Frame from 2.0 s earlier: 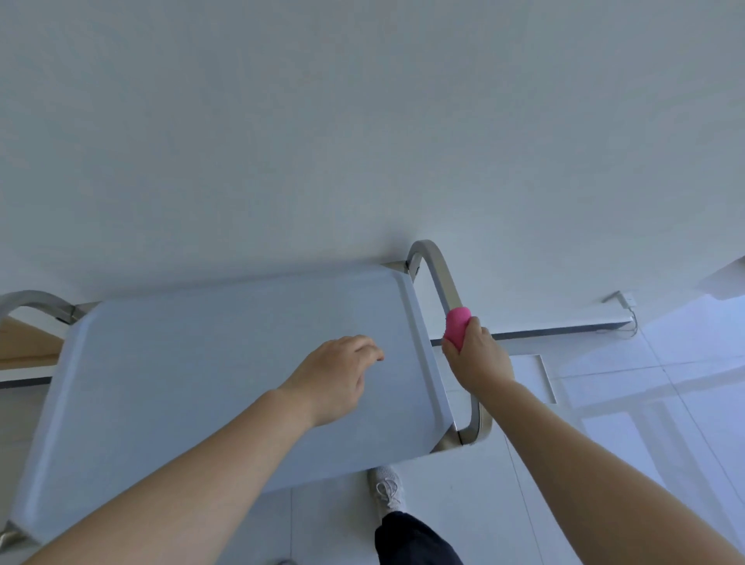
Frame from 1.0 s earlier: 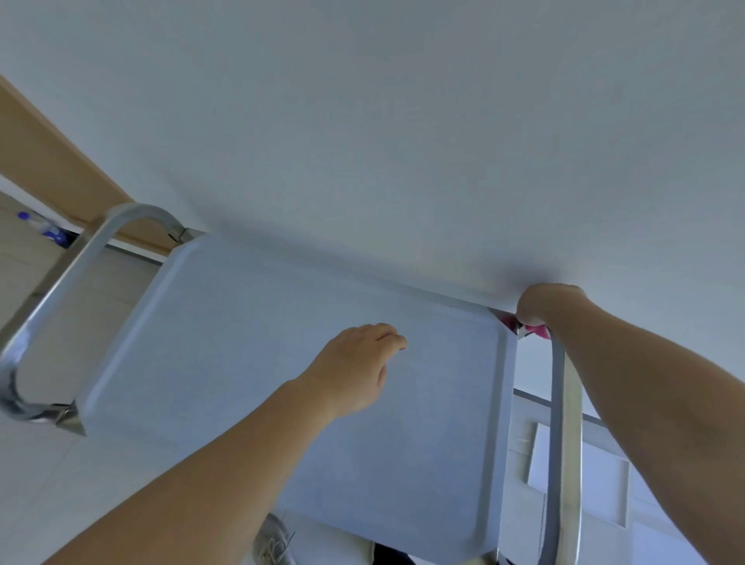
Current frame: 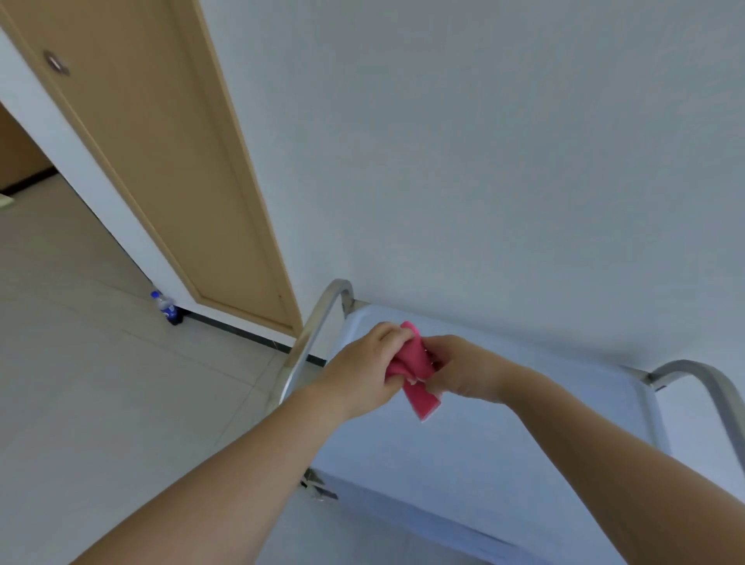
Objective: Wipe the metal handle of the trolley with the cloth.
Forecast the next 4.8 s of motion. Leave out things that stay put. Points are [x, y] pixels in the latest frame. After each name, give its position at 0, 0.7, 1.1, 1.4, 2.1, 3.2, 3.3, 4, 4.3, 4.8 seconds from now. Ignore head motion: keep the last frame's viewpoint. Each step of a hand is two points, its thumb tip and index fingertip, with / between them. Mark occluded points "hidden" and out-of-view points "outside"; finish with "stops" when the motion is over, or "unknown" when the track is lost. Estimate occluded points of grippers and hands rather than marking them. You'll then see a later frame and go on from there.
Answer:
pink cloth with white trim: [414, 369] [366, 315] [340, 290] [319, 290] [342, 299] [330, 308] [326, 315] [292, 394] [284, 420] [276, 449]
left hand: [404, 371]/[415, 332] [368, 340]/[357, 294] [318, 295]/[325, 274] [289, 267]/[290, 279] [340, 292]/[341, 280] [328, 325]/[323, 286] [325, 335]/[319, 294] [290, 397]/[274, 365] [280, 425]/[261, 401] [264, 446]/[268, 436]
right hand: [431, 387]/[411, 377] [382, 297]/[372, 304] [349, 274]/[352, 276] [342, 292]/[348, 281] [368, 287]/[369, 281] [360, 299]/[360, 296] [358, 307]/[357, 305] [355, 401]/[351, 395] [345, 439]/[342, 431] [326, 479]/[322, 470]

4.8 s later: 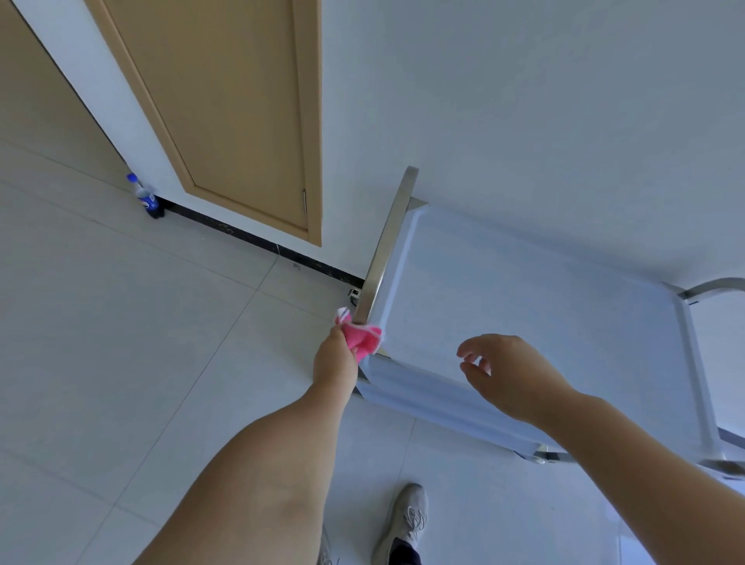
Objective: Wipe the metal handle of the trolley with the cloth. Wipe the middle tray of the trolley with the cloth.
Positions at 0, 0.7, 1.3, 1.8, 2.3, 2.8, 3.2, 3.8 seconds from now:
pink cloth with white trim: [360, 338] [448, 411] [655, 564] [544, 493] [565, 444] [558, 448] [553, 442] [569, 396]
left hand: [349, 334]/[346, 326] [456, 413]/[465, 359] outside/[604, 555] [524, 483]/[528, 484] [551, 429]/[554, 419] [516, 437]/[515, 432] [523, 431]/[520, 426] [520, 426]/[525, 424]
right hand: [466, 360]/[454, 353] [463, 415]/[473, 418] [694, 561]/[695, 557] [576, 493]/[575, 486] [590, 448]/[592, 427] [543, 453]/[546, 427] [552, 449]/[548, 426] [565, 397]/[561, 379]

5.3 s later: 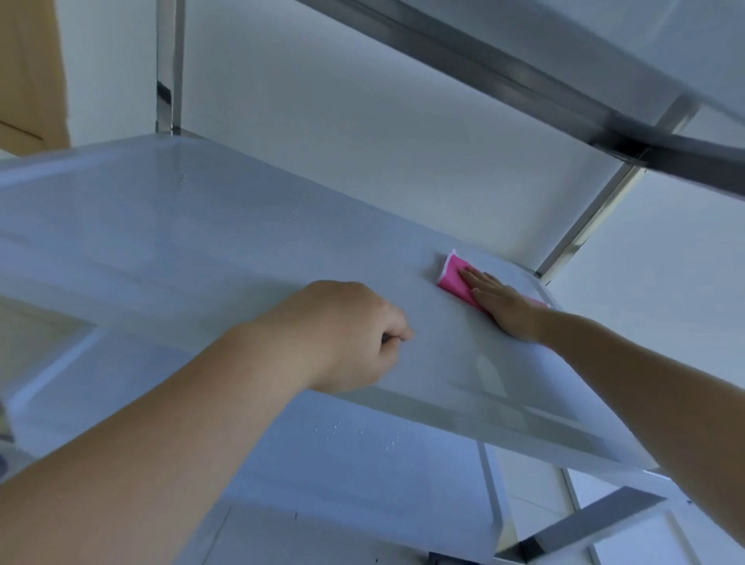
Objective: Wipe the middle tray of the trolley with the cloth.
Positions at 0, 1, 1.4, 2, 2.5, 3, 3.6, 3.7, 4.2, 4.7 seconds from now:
pink cloth with white trim: [480, 291] [484, 377] [487, 333] [455, 260] [418, 261] [419, 356] [413, 365] [398, 363] [356, 281] [382, 234]
left hand: [394, 332]/[414, 333] [341, 321]/[351, 316] [331, 323]/[334, 324] [328, 312]/[333, 319] [293, 280]/[288, 290] [297, 282]/[284, 297] [160, 259]/[149, 278] [168, 263]/[161, 283] [175, 253]/[198, 268] [119, 231]/[140, 241]
right hand: [473, 290]/[461, 267] [486, 384]/[447, 345] [469, 325]/[442, 298] [422, 248]/[420, 235] [402, 247]/[390, 230] [386, 352]/[355, 315] [397, 364]/[356, 323] [380, 356]/[340, 316] [336, 275]/[313, 248] [361, 212]/[355, 205]

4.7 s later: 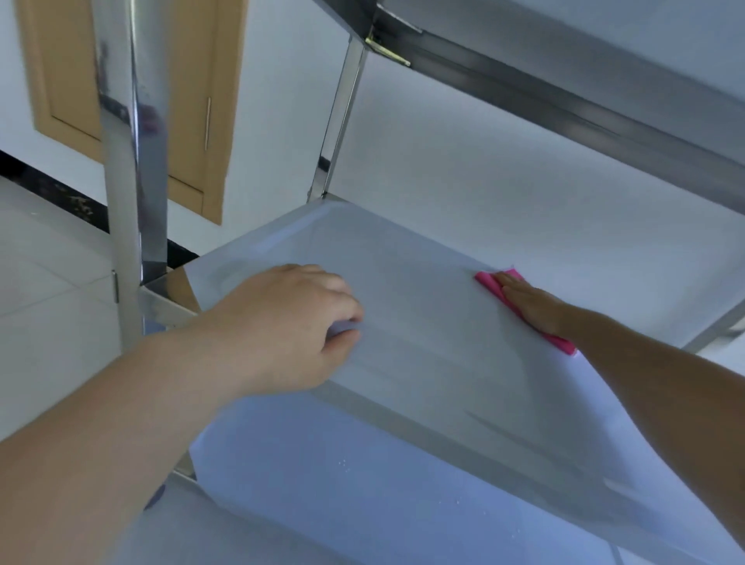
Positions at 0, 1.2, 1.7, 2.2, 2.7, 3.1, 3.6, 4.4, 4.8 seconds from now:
pink cloth with white trim: [521, 305] [463, 383] [438, 386] [402, 296] [413, 256] [388, 242] [355, 278] [357, 244] [348, 225]
left hand: [356, 322]/[352, 323] [318, 309]/[340, 314] [270, 312]/[275, 324] [257, 318]/[279, 322] [262, 341]/[294, 309] [261, 345]/[291, 310] [261, 346]/[289, 304] [243, 338]/[272, 315] [241, 335]/[270, 311]
right hand: [503, 282]/[490, 272] [428, 374]/[401, 332] [400, 367]/[370, 328] [375, 284]/[360, 260] [384, 230]/[380, 228] [360, 218]/[357, 216] [326, 265]/[316, 242] [328, 220]/[324, 212] [316, 193]/[315, 196]

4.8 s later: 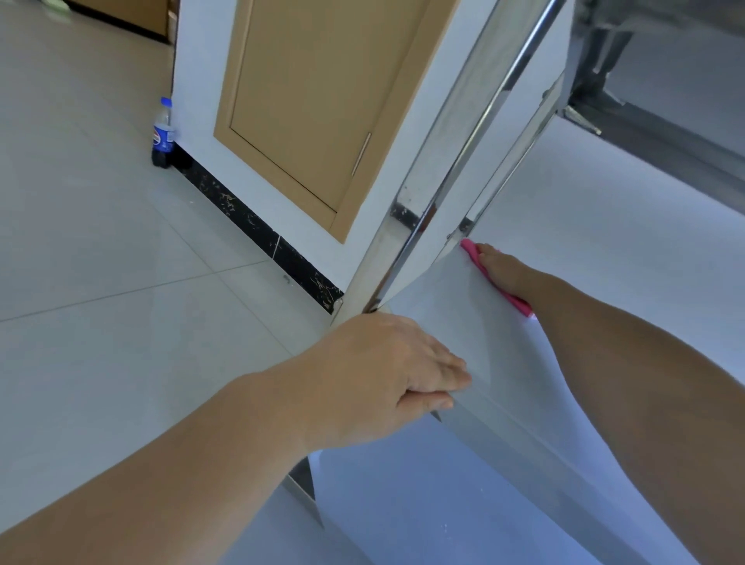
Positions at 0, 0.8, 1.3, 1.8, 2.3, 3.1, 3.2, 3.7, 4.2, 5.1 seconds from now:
pink cloth with white trim: [495, 278] [477, 319] [503, 384] [436, 377] [413, 362] [384, 350] [399, 361] [541, 480] outside outside
left hand: [448, 390]/[473, 371] [441, 401]/[444, 381] [355, 462]/[370, 457] [331, 465]/[342, 466] [300, 466]/[278, 483] outside outside outside outside outside
right hand: [473, 242]/[464, 242] [453, 294]/[436, 267] [471, 369]/[441, 323] [403, 376]/[373, 313] [408, 393]/[400, 313] [349, 390]/[303, 327] [368, 400]/[319, 336] [495, 508]/[454, 445] outside outside

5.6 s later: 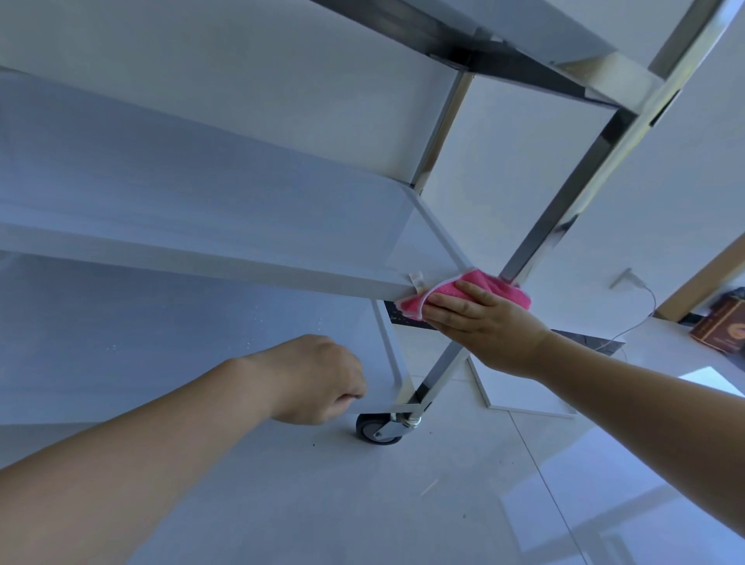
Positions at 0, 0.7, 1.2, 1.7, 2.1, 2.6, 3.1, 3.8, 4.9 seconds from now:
pink cloth with white trim: [464, 296] [511, 286] [537, 242] [567, 194] [512, 272] [431, 231] [49, 205] outside outside
left hand: [352, 386]/[342, 395] [369, 379]/[366, 388] [395, 378]/[385, 387] [381, 379]/[373, 387] [368, 379]/[358, 384] [331, 301]/[338, 294] outside outside unknown
right hand: [474, 328]/[431, 309] [533, 305]/[498, 285] unknown

